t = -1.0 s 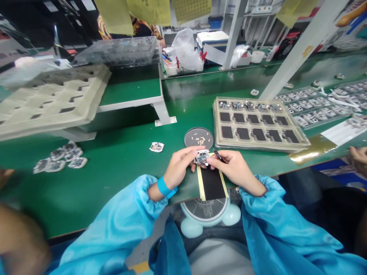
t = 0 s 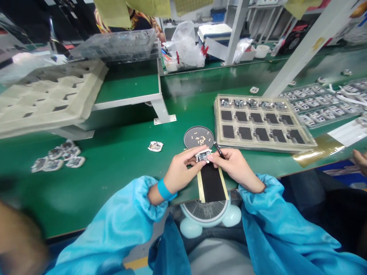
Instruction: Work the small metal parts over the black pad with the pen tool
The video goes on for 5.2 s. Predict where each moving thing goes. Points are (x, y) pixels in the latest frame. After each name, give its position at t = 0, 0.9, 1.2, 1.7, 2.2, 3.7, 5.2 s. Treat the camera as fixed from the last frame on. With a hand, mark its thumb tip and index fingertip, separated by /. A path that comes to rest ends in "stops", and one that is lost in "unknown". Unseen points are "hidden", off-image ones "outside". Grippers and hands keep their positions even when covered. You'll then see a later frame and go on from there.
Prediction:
black pen-like tweezers: (218, 150) (220, 155) (219, 156) (222, 152) (214, 159) (238, 155) (226, 150)
small white plastic housing: (204, 156) (206, 158) (205, 158) (204, 159) (199, 160) (144, 118) (113, 122)
small white plastic housing: hidden (143, 105) (143, 105) (143, 105) (143, 105) hidden (193, 164)
left hand: (207, 164)/(208, 147) (210, 162)/(208, 158) (206, 161)/(206, 158) (205, 161)/(205, 159) (201, 161)/(204, 159) (157, 123)/(153, 116) (199, 171)/(196, 158)
right hand: (207, 158)/(215, 166) (207, 161)/(212, 160) (206, 160)/(210, 160) (212, 153)/(210, 155) (209, 161)/(204, 159) (227, 158)/(226, 157) (214, 153)/(215, 152)

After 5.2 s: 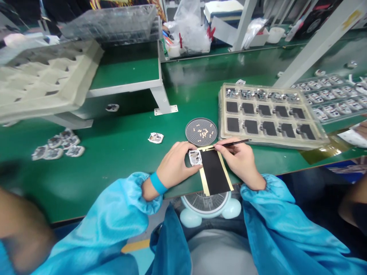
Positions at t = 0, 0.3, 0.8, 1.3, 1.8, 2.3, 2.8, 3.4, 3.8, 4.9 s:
black pen-like tweezers: (229, 144) (229, 147) (227, 148) (230, 152) (246, 152) (255, 153) (250, 156) (257, 85) (247, 88) (230, 151)
small white plastic housing: (195, 157) (195, 158) (194, 158) (192, 158) (192, 154) (209, 157) (215, 161) (221, 154) (208, 155) (213, 155)
small metal circuit module: hidden hidden hidden hidden hidden hidden hidden (247, 92) (244, 92) (212, 156)
left hand: (200, 164)/(197, 151) (200, 165)/(196, 151) (200, 165)/(197, 152) (200, 165)/(197, 152) (200, 162)/(195, 146) (209, 164)/(211, 146) (213, 166)/(217, 147) (219, 155)/(212, 144) (214, 150)/(211, 146) (213, 161)/(215, 143)
right hand: (217, 146)/(217, 145) (216, 149)/(215, 147) (217, 149)/(217, 147) (214, 159)/(214, 155) (241, 150)/(237, 154) (242, 153)/(236, 154) (237, 156)/(231, 157) (252, 89)/(253, 92) (245, 96)/(250, 94) (218, 160)/(221, 164)

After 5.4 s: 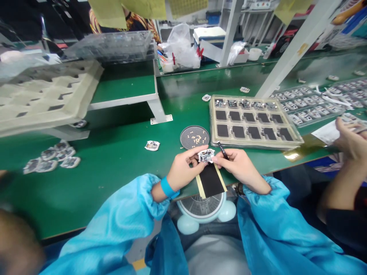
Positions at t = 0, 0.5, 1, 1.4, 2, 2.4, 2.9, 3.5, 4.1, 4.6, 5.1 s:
black pen-like tweezers: (223, 151) (222, 151) (223, 150) (220, 149) (218, 150) (219, 150) (222, 154) (215, 156) (198, 127) (233, 147) (261, 146)
small white plastic housing: (206, 156) (206, 156) (210, 156) (212, 155) (215, 157) (221, 157) (215, 161) (201, 162) (163, 137) (122, 120) (122, 118)
left hand: (207, 164)/(208, 147) (206, 163)/(208, 148) (209, 165)/(209, 149) (211, 166)/(208, 150) (207, 161)/(210, 153) (205, 160)/(207, 153) (204, 161)/(208, 153) (202, 161)/(207, 153) (168, 136)/(168, 130) (137, 126)/(130, 128) (169, 149)/(159, 140)
right hand: (212, 158)/(217, 165) (210, 158)/(216, 166) (210, 160)/(216, 156) (209, 158)/(212, 152) (207, 160)/(209, 156) (204, 158)/(208, 157) (214, 157)/(212, 155) (211, 160)/(208, 158) (198, 132)/(198, 132) (226, 147)/(226, 150) (256, 145)/(249, 154)

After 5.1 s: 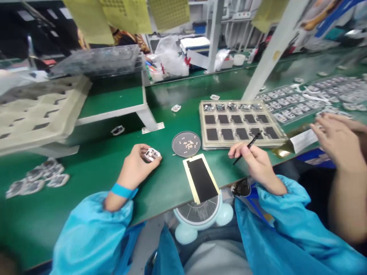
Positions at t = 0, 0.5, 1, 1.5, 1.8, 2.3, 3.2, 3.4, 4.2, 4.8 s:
black pen-like tweezers: (247, 147) (237, 101) (238, 101) (219, 153) (219, 159) (215, 159) (215, 156) (215, 155) (213, 158) (213, 158)
small white plastic housing: (151, 155) (189, 150) (184, 158) (194, 167) (194, 165) (197, 161) (199, 160) (199, 161) (200, 163) (196, 163)
small metal circuit module: hidden (232, 107) (229, 114) (210, 161) (206, 166) (199, 163) stops
left hand: (162, 157)/(151, 149) (194, 155)/(187, 144) (191, 159)/(185, 148) (199, 161)/(194, 163) (198, 161)/(194, 161) (199, 168)/(198, 152) (199, 169)/(199, 153) (200, 167)/(199, 154) (202, 167)/(201, 158) (198, 165)/(199, 160)
right hand: (243, 147)/(237, 156) (232, 104)/(237, 105) (229, 111)/(235, 112) (209, 161)/(214, 159) (207, 165)/(213, 166) (204, 165)/(206, 170) (203, 162)/(210, 170) (203, 163)/(209, 166) (200, 167)/(202, 161) (199, 164)/(201, 162)

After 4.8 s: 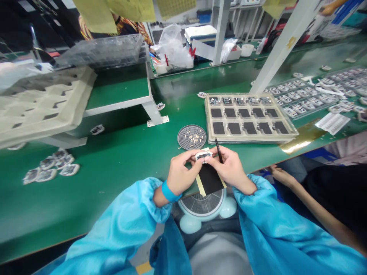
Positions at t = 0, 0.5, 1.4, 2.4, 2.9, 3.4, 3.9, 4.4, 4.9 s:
black pen-like tweezers: (219, 151) (225, 152) (202, 149) (237, 148) (233, 146) (234, 145) (228, 154) (223, 153) (226, 155)
small white plastic housing: (204, 155) (202, 158) (178, 157) (122, 119) (110, 129) stops
small white plastic housing: (161, 106) (161, 106) hidden hidden (155, 140) (190, 146) (195, 161) (193, 164) (194, 164)
small metal circuit module: (204, 156) (204, 157) (195, 154) hidden hidden hidden hidden hidden hidden
left hand: (204, 159)/(205, 153) (202, 159)/(205, 154) (193, 153)/(197, 149) (150, 110)/(145, 109) (164, 145)/(158, 134) (194, 147)/(192, 141) (200, 159)/(200, 152) (200, 162)/(204, 152) (199, 162)/(203, 152)
right hand: (205, 157)/(207, 155) (214, 156)/(213, 154) (200, 152)/(197, 150) (224, 153)/(224, 153) (222, 153)/(223, 153) (222, 150)/(224, 150) (217, 158)/(218, 156) (210, 159)/(209, 157) (211, 161)/(209, 158)

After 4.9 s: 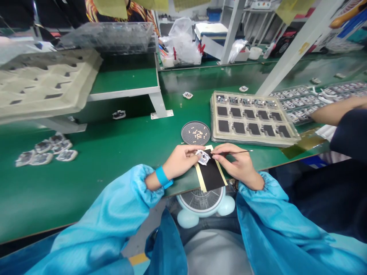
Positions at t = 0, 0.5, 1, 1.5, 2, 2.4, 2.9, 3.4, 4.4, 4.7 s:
black pen-like tweezers: (231, 153) (232, 146) (254, 90) (242, 90) (221, 147) (217, 146) (217, 145) (216, 145) (223, 145) (211, 152)
small white plastic housing: (202, 157) (203, 160) (200, 153) (195, 150) (199, 152) stops
small metal circuit module: hidden hidden (238, 98) (234, 99) (206, 153) (203, 151) stops
left hand: (202, 158)/(207, 149) (205, 159)/(210, 152) (202, 156)/(203, 145) (201, 151)/(200, 144) (197, 143)/(203, 144) (202, 153)/(204, 140) (204, 156)/(205, 143) (205, 154)/(203, 154) (201, 154)/(201, 154) (200, 154)/(200, 154)
right hand: (215, 157)/(213, 154) (218, 155)/(219, 155) (244, 98)/(241, 105) (235, 97)/(238, 92) (212, 154)/(213, 156) (207, 151)/(210, 158) (207, 152)/(210, 151) (204, 153)/(207, 152) (212, 149)/(209, 146) (208, 155)/(204, 152)

